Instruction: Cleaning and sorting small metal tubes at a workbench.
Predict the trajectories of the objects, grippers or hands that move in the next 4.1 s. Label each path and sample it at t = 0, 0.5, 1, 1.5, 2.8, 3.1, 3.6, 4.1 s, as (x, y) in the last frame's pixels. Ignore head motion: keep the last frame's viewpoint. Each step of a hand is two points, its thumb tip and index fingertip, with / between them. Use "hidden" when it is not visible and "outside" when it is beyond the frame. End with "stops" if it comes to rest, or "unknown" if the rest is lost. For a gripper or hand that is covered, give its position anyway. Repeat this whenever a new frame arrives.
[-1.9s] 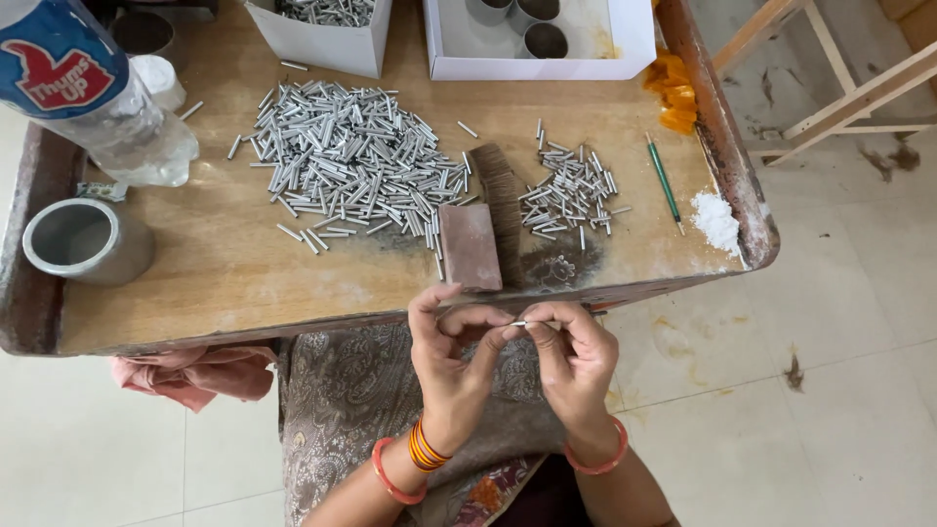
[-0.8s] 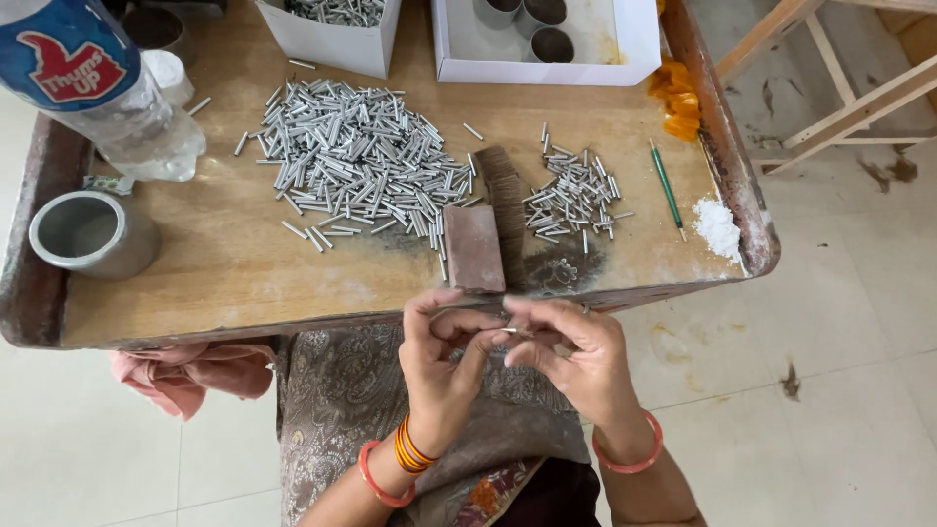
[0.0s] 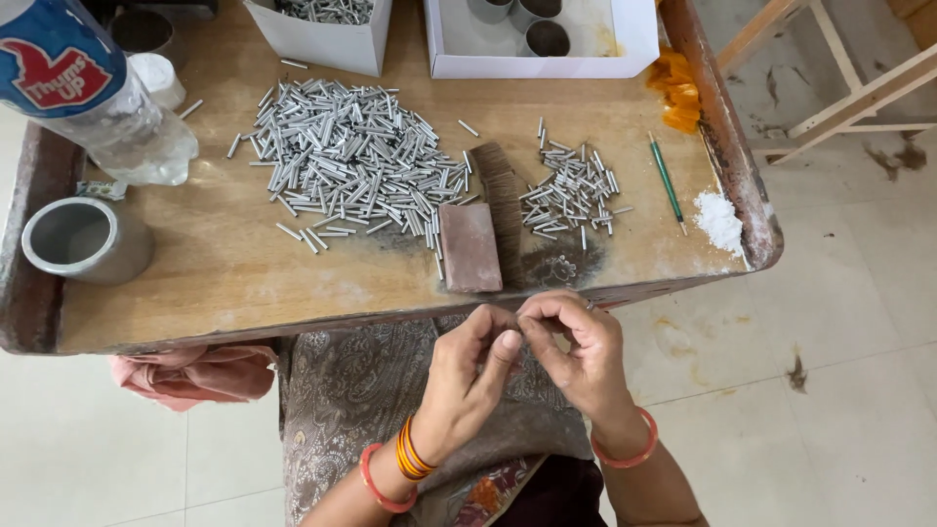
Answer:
flat bundle of brown bristles: (501, 209) (501, 209) (501, 209) (501, 209) (501, 209) (510, 237) (512, 245) (512, 233)
left hand: (513, 328)/(516, 332) (506, 321)/(504, 340) (472, 328)/(469, 314) (484, 333)/(466, 306) (511, 299)/(483, 230) (522, 291)/(474, 224) (525, 289)/(470, 213) (526, 291)/(470, 209)
right hand: (525, 322)/(529, 318) (523, 330)/(527, 314) (521, 278)/(534, 274) (502, 344)/(504, 332) (540, 273)/(538, 219) (479, 164)/(474, 134) (501, 207)/(497, 173) (545, 223)/(540, 205)

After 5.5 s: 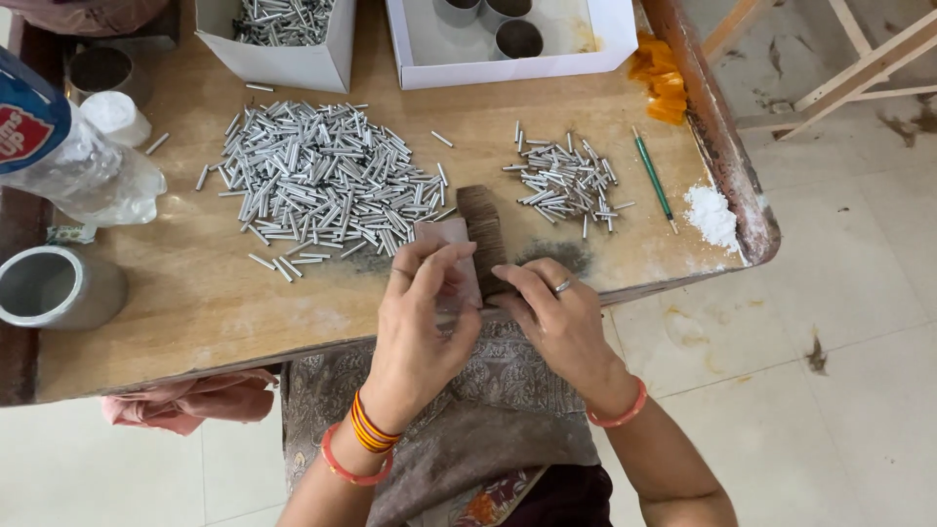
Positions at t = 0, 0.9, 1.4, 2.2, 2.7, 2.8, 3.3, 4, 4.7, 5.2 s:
small silver metal tube: hidden hidden hidden hidden hidden hidden (504, 338) (492, 347) (478, 356) (484, 344)
left hand: (465, 300)/(468, 248) (493, 281)/(488, 269) (496, 320)/(492, 251) (503, 353)/(475, 304) (423, 323)/(420, 306) (375, 273)/(370, 264) (487, 347)/(484, 330) (477, 341)/(429, 326) (469, 355)/(414, 324) (465, 352)/(410, 323)
right hand: (500, 303)/(501, 270) (508, 279)/(510, 267) (543, 313)/(549, 280) (510, 376)/(523, 349) (529, 316)/(526, 314) (549, 286)/(547, 284) (532, 336)/(529, 327) (511, 349)/(514, 339) (488, 372)/(486, 336) (485, 366)/(482, 350)

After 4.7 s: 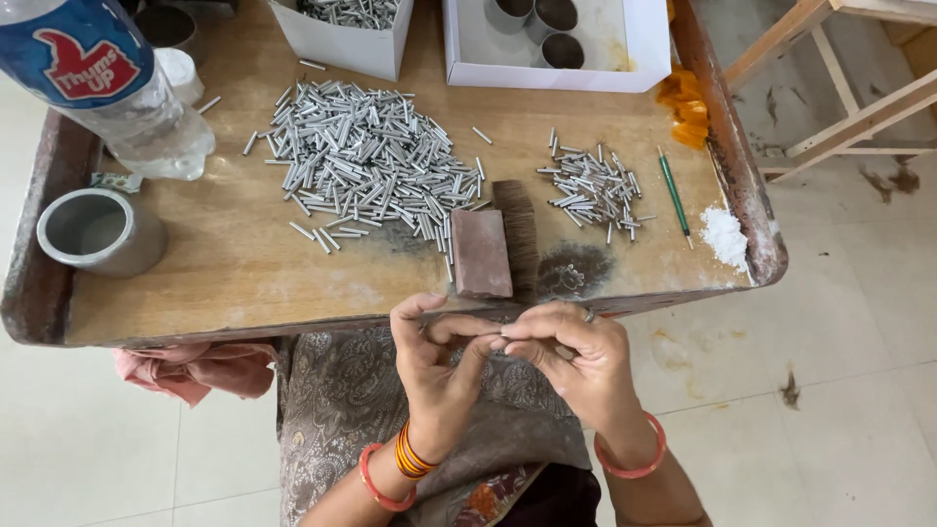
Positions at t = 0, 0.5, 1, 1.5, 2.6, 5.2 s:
flat bundle of brown bristles: (520, 237) (520, 237) (520, 237) (520, 237) (521, 215) (512, 226)
left hand: (491, 336)/(442, 301) (486, 333)/(438, 301) (486, 341)/(438, 307) (498, 341)/(462, 302) (521, 270)/(525, 238) unknown
right hand: (511, 352)/(512, 317) (502, 350)/(501, 335) (509, 353)/(508, 335) (509, 350)/(516, 329) (535, 271)/(532, 252) (577, 261)/(576, 259)

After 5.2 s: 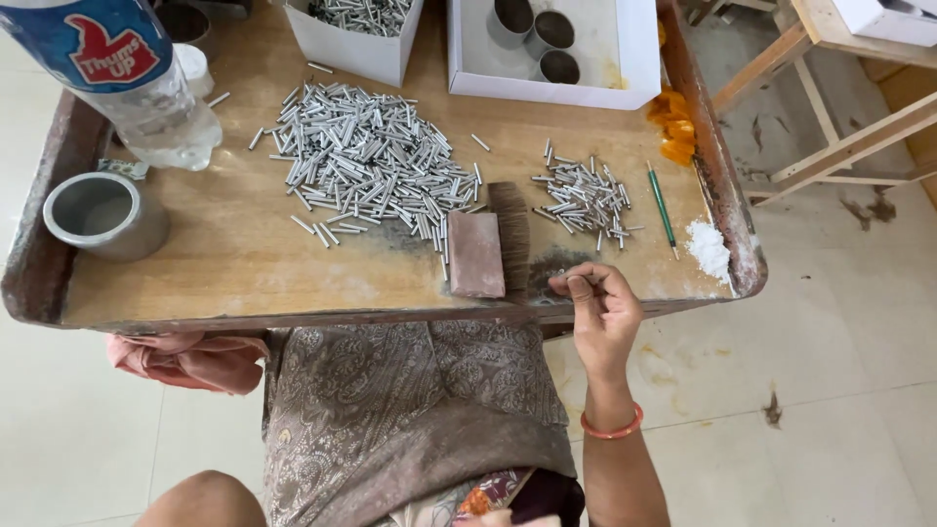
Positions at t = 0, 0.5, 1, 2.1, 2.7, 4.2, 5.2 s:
right hand: (573, 276)/(573, 275) (564, 266)/(562, 266) (568, 266)/(566, 267) (565, 301)/(560, 296) (542, 343)/(541, 340) (589, 280)/(575, 230) (531, 297)/(538, 284)

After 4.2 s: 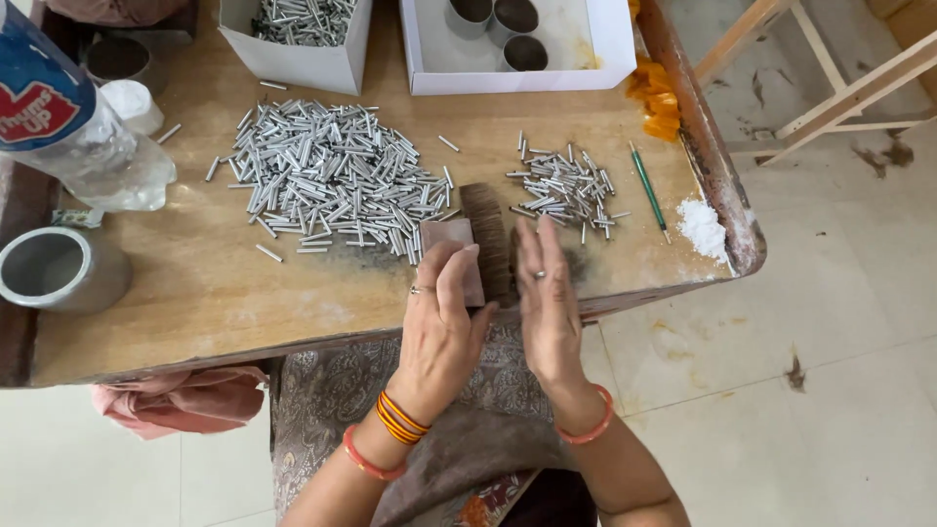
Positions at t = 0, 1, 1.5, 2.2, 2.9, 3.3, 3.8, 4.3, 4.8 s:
small silver metal tube: hidden hidden hidden hidden hidden hidden (508, 341) (500, 340) (487, 343)
left hand: (489, 309)/(469, 242) (499, 290)/(495, 277) (495, 315)/(488, 260) (489, 339)/(467, 299) (364, 242)/(360, 242) (396, 281)/(392, 263) (496, 348)/(467, 313) (483, 338)/(441, 329) (474, 345)/(425, 323)
right hand: (561, 271)/(546, 218) (508, 291)/(513, 278) (534, 316)/(541, 282) (498, 363)/(508, 338) (548, 272)/(549, 271) (535, 316)/(533, 309) (524, 337)/(522, 332) (514, 347)/(512, 334) (495, 354)/(495, 342)

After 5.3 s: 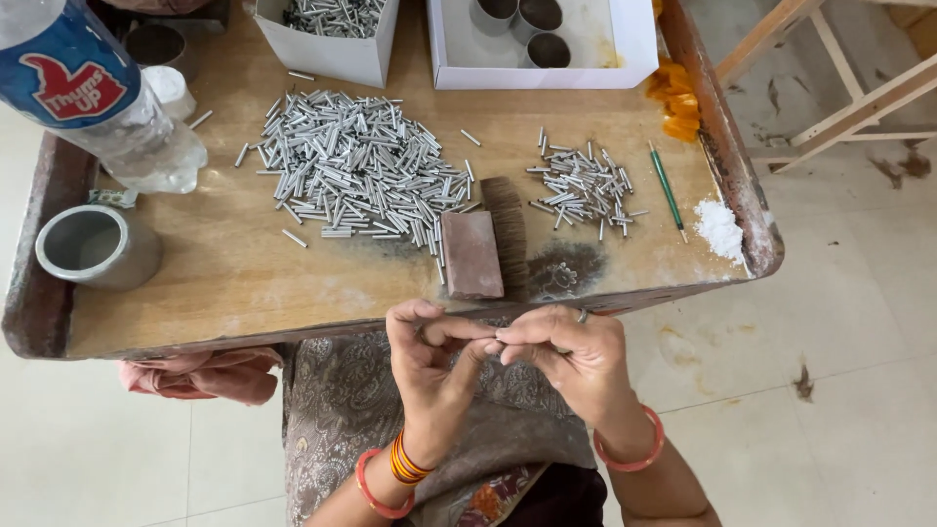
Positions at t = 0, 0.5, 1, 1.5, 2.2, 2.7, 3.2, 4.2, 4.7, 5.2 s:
small silver metal tube: hidden hidden hidden hidden hidden hidden hidden (517, 325) (497, 331) (499, 339)
flat bundle of brown bristles: (508, 234) (508, 234) (512, 214) (506, 218) (508, 230) stops
left hand: (488, 340)/(441, 313) (503, 297)/(490, 239) (512, 282)/(515, 249) (514, 277)/(511, 264) (507, 332)/(503, 292) (511, 332)/(491, 288) (390, 237)/(388, 228) (505, 330)/(458, 300) (485, 330)/(439, 306) (486, 337)/(437, 302)
right hand: (513, 346)/(508, 335) (586, 268)/(575, 217) (532, 282)/(525, 261) (526, 275)/(531, 265) (551, 310)/(558, 301) (517, 354)/(530, 330) (574, 271)/(573, 270) (530, 323)/(534, 318) (507, 341)/(507, 327) (512, 348)/(513, 333)

